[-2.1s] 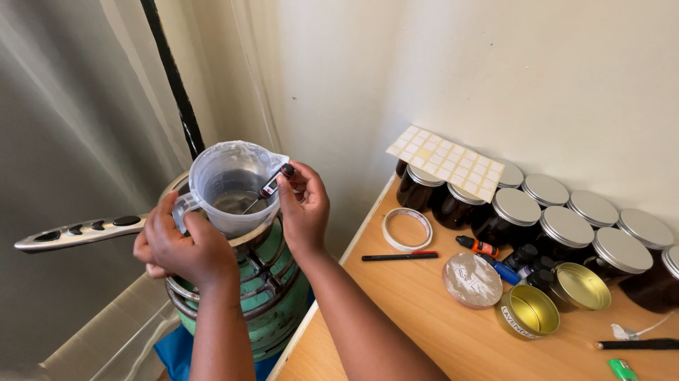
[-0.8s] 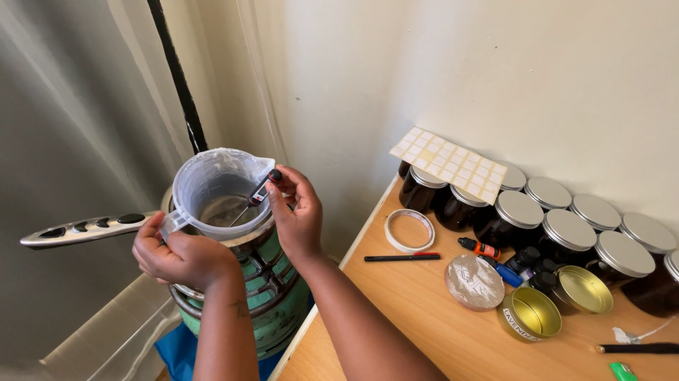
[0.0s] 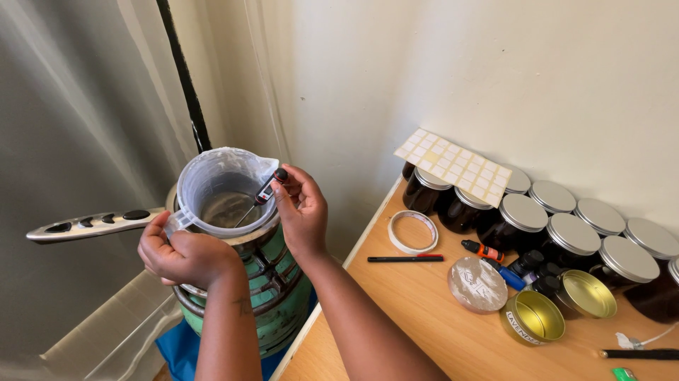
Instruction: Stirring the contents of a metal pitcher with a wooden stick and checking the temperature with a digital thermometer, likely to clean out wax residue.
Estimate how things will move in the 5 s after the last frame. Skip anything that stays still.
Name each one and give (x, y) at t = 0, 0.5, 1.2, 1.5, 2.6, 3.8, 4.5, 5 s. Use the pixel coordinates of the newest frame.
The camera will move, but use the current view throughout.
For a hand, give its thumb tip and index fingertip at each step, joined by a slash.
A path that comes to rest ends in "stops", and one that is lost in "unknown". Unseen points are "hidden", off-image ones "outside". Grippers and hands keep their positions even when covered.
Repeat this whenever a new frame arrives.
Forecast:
black digital probe thermometer: (266, 193) (265, 192) (263, 184) (269, 176) (271, 183) (261, 186) (253, 189) (252, 190)
left hand: (176, 240)/(169, 217) (171, 241)/(169, 221) (171, 225)/(164, 203) (179, 220)/(169, 198) (180, 221)/(170, 196) (174, 218)/(163, 199) (156, 208)/(151, 212) (154, 209)/(150, 213)
right hand: (274, 184)/(285, 164) (271, 184)/(282, 164) (271, 173)/(281, 154) (276, 165)/(287, 149) (277, 174)/(288, 157) (271, 177)/(280, 159) (261, 180)/(271, 162) (260, 181)/(269, 163)

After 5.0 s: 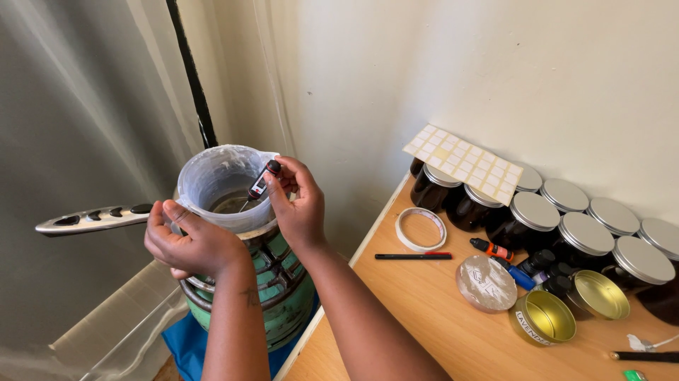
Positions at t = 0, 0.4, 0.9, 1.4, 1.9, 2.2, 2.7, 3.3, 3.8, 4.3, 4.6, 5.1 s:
left hand: (162, 203)/(158, 206) (164, 209)/(157, 212) (164, 206)/(155, 211) (166, 203)/(160, 209) (166, 202)/(163, 206) (159, 211)/(161, 209) (161, 213)/(161, 208) (170, 210)/(165, 212) (173, 210)/(167, 212) (180, 224)/(168, 210) stops

